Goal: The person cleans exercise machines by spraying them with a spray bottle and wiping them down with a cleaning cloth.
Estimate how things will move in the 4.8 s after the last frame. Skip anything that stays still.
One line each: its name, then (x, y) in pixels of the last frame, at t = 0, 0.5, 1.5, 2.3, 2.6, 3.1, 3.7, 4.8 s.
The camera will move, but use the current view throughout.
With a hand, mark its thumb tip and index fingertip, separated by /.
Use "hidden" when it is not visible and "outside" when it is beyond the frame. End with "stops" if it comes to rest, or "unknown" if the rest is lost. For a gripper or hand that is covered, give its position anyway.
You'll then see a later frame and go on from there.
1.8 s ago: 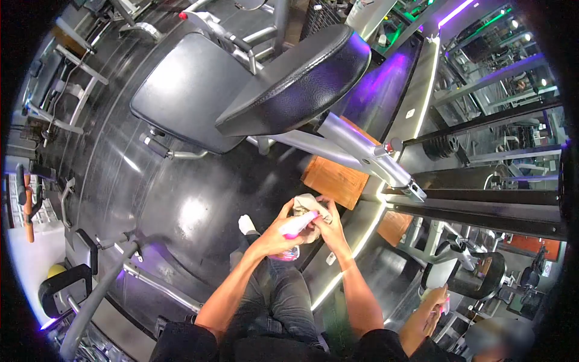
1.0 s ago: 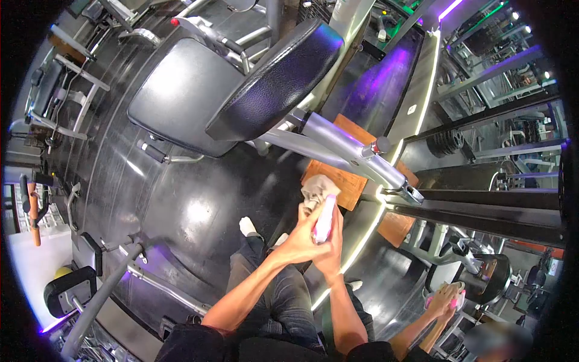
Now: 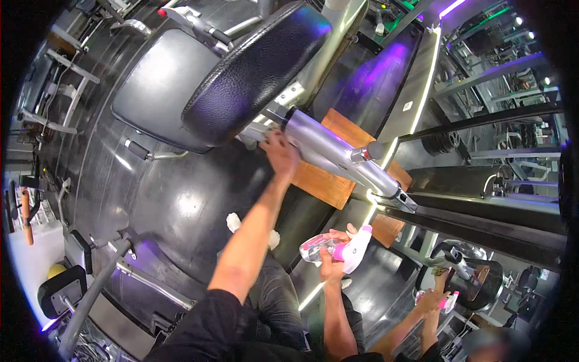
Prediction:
pink and white spray bottle: (337, 249) (342, 250) (368, 265) (338, 265) (333, 264) (341, 268) (348, 263) (505, 159)
beige cleaning cloth: (277, 141) (293, 151) (287, 124) (277, 124) (296, 147) (333, 136) (319, 140) outside
left hand: (283, 137)/(280, 132) (293, 146)/(290, 141) (284, 122)/(273, 117) (270, 109)/(265, 102) (287, 139)/(282, 133) (332, 150)/(328, 135) (322, 150)/(313, 140) (409, 4)/outside
right hand: (320, 246)/(349, 228) (327, 247)/(358, 229) (357, 262)/(388, 246) (323, 264)/(342, 235) (320, 262)/(332, 239) (329, 266)/(339, 247) (336, 261)/(354, 236) (488, 153)/(498, 91)

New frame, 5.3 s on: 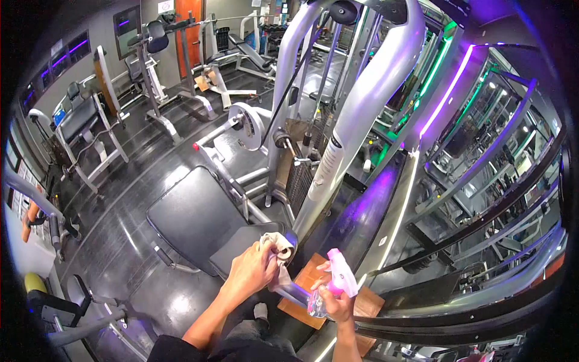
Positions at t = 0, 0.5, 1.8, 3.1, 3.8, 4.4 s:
pink and white spray bottle: (332, 287) (309, 289) (305, 271) (279, 280) (248, 273) (243, 273)
beige cleaning cloth: (279, 253) (253, 273) (251, 254) (278, 229) (249, 258) (255, 253)
left hand: (275, 259)/(273, 249) (252, 267)/(255, 262) (254, 248)/(254, 243) (280, 224)/(278, 221) (251, 254)/(251, 253) (255, 247)/(255, 247)
right hand: (321, 286)/(327, 263) (297, 288)/(294, 275) (296, 276)/(291, 263) (272, 268)/(278, 264) (243, 260)/(258, 253) (245, 267)/(259, 253)

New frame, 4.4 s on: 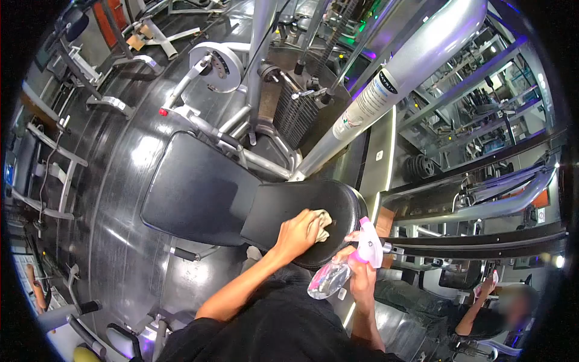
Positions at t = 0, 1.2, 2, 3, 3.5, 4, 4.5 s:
pink and white spray bottle: (348, 262) (291, 246) (248, 258) (246, 254) (257, 267) (253, 266) (243, 267)
beige cleaning cloth: (320, 224) (282, 208) (278, 223) (299, 202) (274, 195) (256, 193) (249, 201)
left hand: (320, 218)/(316, 218) (288, 271)/(294, 237) (256, 269)/(269, 247) (257, 260)/(255, 247) (266, 272)/(261, 262) (262, 267)/(254, 257) (252, 266)/(245, 259)
right hand: (349, 256)/(353, 234) (272, 254)/(298, 235) (285, 230)/(294, 214) (298, 209)/(300, 199) (283, 197)/(276, 198) (266, 197)/(262, 193) (255, 206)/(255, 205)

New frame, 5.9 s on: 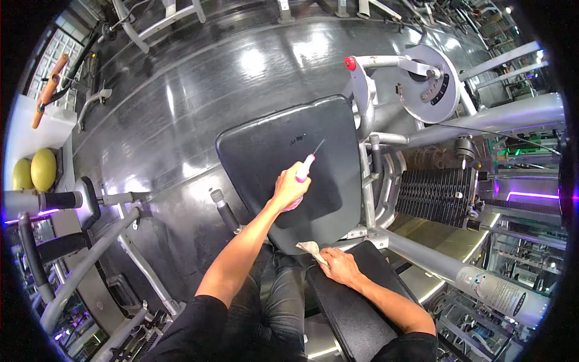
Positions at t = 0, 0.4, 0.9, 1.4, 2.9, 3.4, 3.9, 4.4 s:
pink and white spray bottle: (298, 183) (272, 219) (281, 239) (268, 248) (251, 245) (253, 259) (259, 255) (252, 257)
beige cleaning cloth: (312, 252) (312, 250) (343, 155) (279, 137) (243, 172) (311, 153) (336, 158) (342, 161)
left hand: (306, 178)/(304, 173) (279, 215)/(276, 212) (286, 245)/(286, 238) (275, 252)/(276, 244) (259, 244)/(260, 233) (261, 258)/(262, 247) (267, 254)/(269, 243) (260, 256)/(263, 246)
right hand: (322, 264)/(322, 257) (320, 261)/(319, 254) (344, 153)/(351, 148) (297, 145)/(295, 137) (269, 181)/(266, 175) (307, 172)/(308, 167) (326, 168)/(329, 162) (332, 175)/(335, 171)

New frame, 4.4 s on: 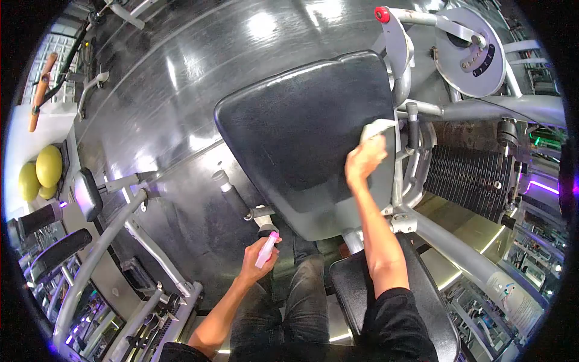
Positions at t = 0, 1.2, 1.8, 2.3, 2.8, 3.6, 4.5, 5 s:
pink and white spray bottle: (265, 252) (264, 252) (266, 249) (272, 249) (258, 255) (244, 262) (259, 248) (262, 237)
beige cleaning cloth: (375, 132) (388, 162) (359, 95) (286, 186) (234, 163) (254, 187) (346, 54) (300, 65)
left hand: (274, 251)/(278, 239) (273, 253)/(276, 242) (273, 249)/(276, 238) (281, 247)/(283, 236) (267, 252)/(267, 241) (252, 260)/(251, 249) (267, 245)/(267, 233) (270, 235)/(270, 222)
right hand: (362, 150)/(366, 144) (388, 163)/(395, 165) (353, 118)/(350, 112) (297, 190)/(286, 182) (254, 171)/(245, 165) (266, 192)/(249, 188) (346, 50)/(343, 42) (304, 62)/(298, 55)

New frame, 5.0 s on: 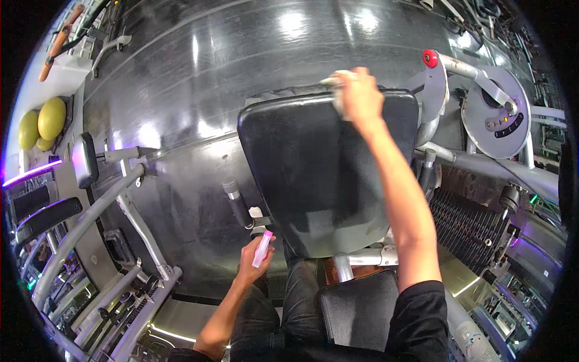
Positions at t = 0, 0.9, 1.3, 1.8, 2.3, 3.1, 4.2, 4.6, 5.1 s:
pink and white spray bottle: (261, 251) (256, 254) (273, 258) (272, 259) (269, 263) (270, 266) (241, 272) (241, 273) (230, 268)
beige cleaning cloth: (338, 89) (400, 115) (387, 157) (398, 113) (380, 137) (312, 210) (261, 153) (278, 204) (306, 227)
left hand: (270, 250)/(272, 238) (267, 253)/(270, 243) (281, 258)/(285, 247) (282, 259)/(285, 247) (276, 263)/(279, 252) (276, 264)/(278, 252) (248, 271)/(247, 259) (248, 274)/(249, 263) (237, 270)/(241, 262)
right hand: (343, 87)/(339, 78) (407, 110)/(419, 101) (379, 162)/(381, 151) (397, 104)/(410, 87) (374, 148)/(384, 127) (323, 212)/(310, 206) (266, 164)/(248, 155) (278, 216)/(266, 206) (303, 227)/(311, 223)

